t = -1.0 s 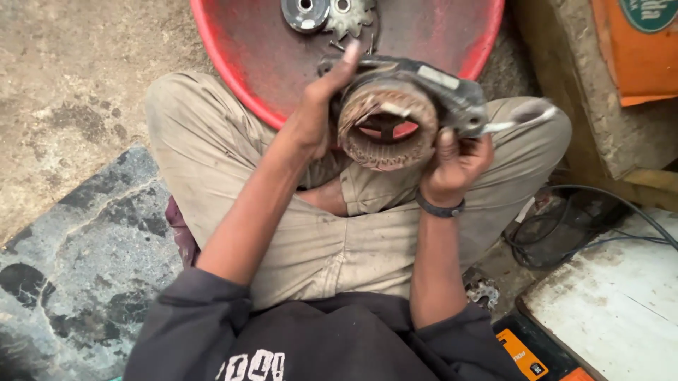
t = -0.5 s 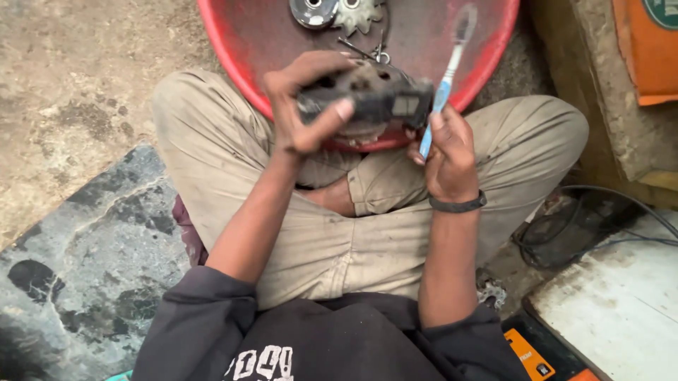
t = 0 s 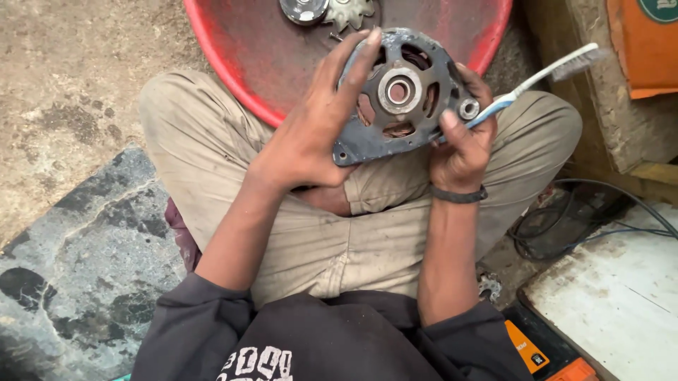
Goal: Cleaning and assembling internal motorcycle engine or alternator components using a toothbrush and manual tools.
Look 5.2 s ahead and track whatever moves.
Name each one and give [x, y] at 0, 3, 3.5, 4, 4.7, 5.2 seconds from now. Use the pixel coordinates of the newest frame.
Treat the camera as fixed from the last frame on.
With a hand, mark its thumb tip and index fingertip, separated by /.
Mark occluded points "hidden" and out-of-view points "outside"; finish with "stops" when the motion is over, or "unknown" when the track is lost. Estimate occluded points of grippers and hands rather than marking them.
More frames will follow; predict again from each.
dark metal alternator housing: [400, 95] hidden hidden hidden [376, 123] [489, 166]
copper-wound stator ring: [394, 128] hidden hidden hidden [382, 132] [458, 168]
blue and white toothbrush: [516, 95] [449, 49] stops
hammer with blue-marked head: hidden hidden hidden hidden [526, 265] [440, 308]

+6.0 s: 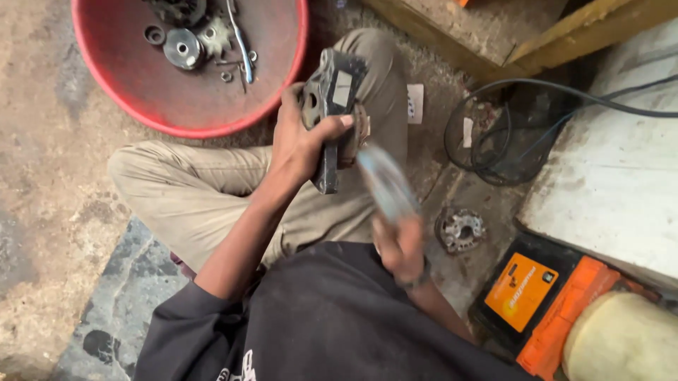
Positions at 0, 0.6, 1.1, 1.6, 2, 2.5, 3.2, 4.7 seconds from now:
dark metal alternator housing: [332, 111] [252, 85] [182, 121] [187, 139] [204, 160] [232, 170] [220, 165] [222, 83]
copper-wound stator ring: [358, 129] [288, 80] [288, 80] [288, 80] [288, 80] [288, 80] [290, 76] [409, 200]
hammer with blue-marked head: [390, 196] [486, 197] [442, 183] [459, 143] [444, 148] [440, 96] [430, 81] [430, 81]
left hand: [343, 124]/[298, 87] [246, 90]/[242, 46] [168, 129]/[215, 73] [138, 164]/[207, 90] [152, 177]/[216, 115] [189, 180]/[244, 135] [176, 175]/[235, 123] [227, 106]/[209, 71]
right hand: [386, 236]/[382, 244] [466, 233]/[437, 232] [432, 216]/[411, 214] [432, 163]/[441, 170] [428, 152]/[436, 155] [431, 115]/[438, 119] [260, 109]/[273, 89] [452, 208]/[426, 196]

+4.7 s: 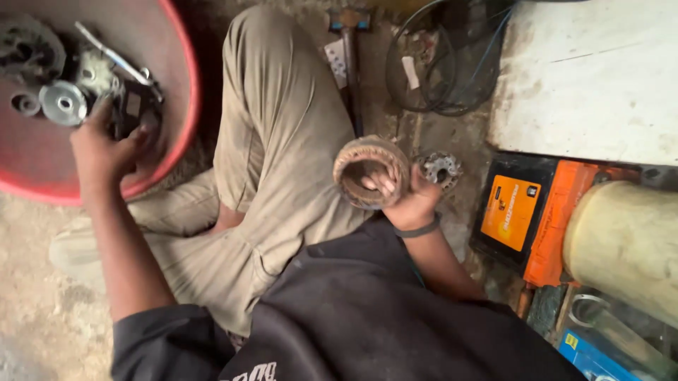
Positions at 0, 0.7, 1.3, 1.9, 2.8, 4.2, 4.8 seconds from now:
dark metal alternator housing: [132, 111] [113, 94] stops
copper-wound stator ring: [371, 173] [313, 198] [323, 206] [323, 171] [267, 186] [229, 182] [267, 184]
left hand: [149, 134]/[112, 102] [294, 188]/[300, 202] [341, 250]/[328, 227] [323, 231]/[324, 200] [310, 225]/[309, 206] [221, 220]/[226, 197] [262, 212]/[264, 188]
right hand: [419, 166]/[389, 162] [331, 162]/[320, 184] [346, 137]/[316, 173] [389, 183]/[315, 129] [292, 224]/[264, 149] [366, 203]/[356, 185] [361, 207]/[363, 203]

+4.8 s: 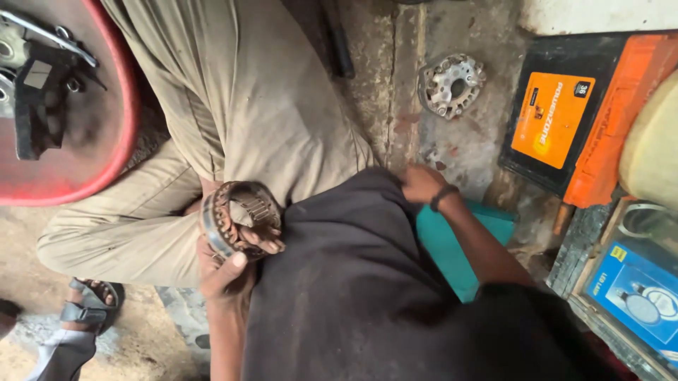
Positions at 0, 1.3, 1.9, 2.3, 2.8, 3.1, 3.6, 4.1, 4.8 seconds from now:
copper-wound stator ring: [242, 221] [187, 250] [183, 237] [155, 208] [143, 208] [146, 214] [161, 196] [156, 198] [147, 199]
blue and white toothbrush: [48, 35] hidden outside [139, 223] [124, 240] [131, 267] [100, 237] [115, 233] [110, 267]
left hand: [240, 257]/[245, 221] [203, 280]/[200, 246] [190, 270]/[193, 233] [149, 230]/[179, 190] [143, 211]/[160, 186] [140, 215]/[160, 195] [167, 204]/[186, 189] [163, 203]/[180, 185] [154, 211]/[163, 177]

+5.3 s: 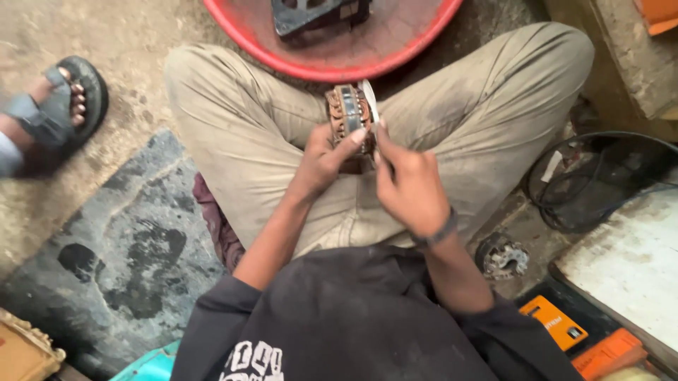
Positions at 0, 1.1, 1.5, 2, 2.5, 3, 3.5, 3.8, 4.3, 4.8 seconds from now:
copper-wound stator ring: [350, 119] [362, 140] [366, 128] [355, 130] [360, 126] [355, 117] [355, 133] [352, 133] [350, 121] [347, 132]
blue and white toothbrush: [373, 111] [384, 139] [389, 165] [376, 164] [379, 123] [370, 115] [383, 147] [374, 131] [365, 128] [371, 151]
left hand: [356, 131]/[366, 124] [365, 148]/[378, 146] [375, 147]/[387, 148] [361, 129]/[377, 138] [366, 131]/[378, 142] [363, 127]/[378, 135] [356, 125]/[368, 129] [354, 124]/[371, 129] [351, 120]/[370, 127] [340, 112]/[354, 114]
right hand: [378, 160]/[373, 123] [387, 185]/[389, 144] [388, 211]/[392, 167] [379, 214]/[382, 165] [378, 188]/[384, 137] [374, 188]/[380, 137] [384, 201]/[388, 153] [375, 187]/[381, 140] [372, 194]/[377, 143] [377, 207]/[377, 157]

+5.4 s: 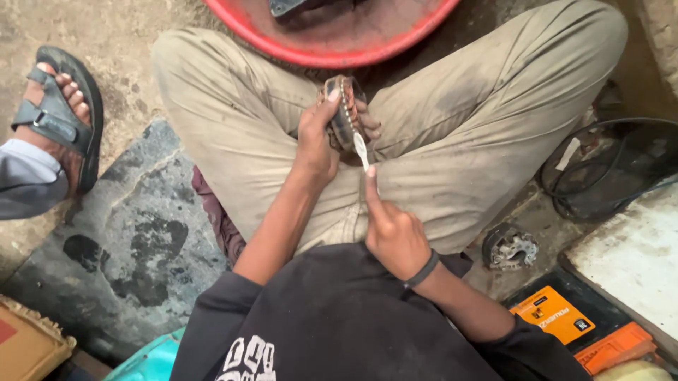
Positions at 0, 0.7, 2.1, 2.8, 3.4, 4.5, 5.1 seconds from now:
copper-wound stator ring: [343, 114] [336, 118] [349, 126] [343, 120] [343, 132] stops
blue and white toothbrush: [363, 158] [342, 113] [363, 135] [364, 135] [361, 155] [360, 147] [352, 125]
left hand: [334, 98]/[360, 108] [321, 89]/[347, 100] [322, 102]/[355, 99] [357, 143]/[367, 115] [338, 105]/[357, 111] [336, 99]/[361, 109] [331, 102]/[353, 103]
right hand: [377, 211]/[371, 164] [363, 178]/[351, 125] [380, 185]/[369, 138] [381, 195]/[374, 143] [380, 205]/[372, 158] [375, 207]/[368, 156] [367, 192]/[363, 135]

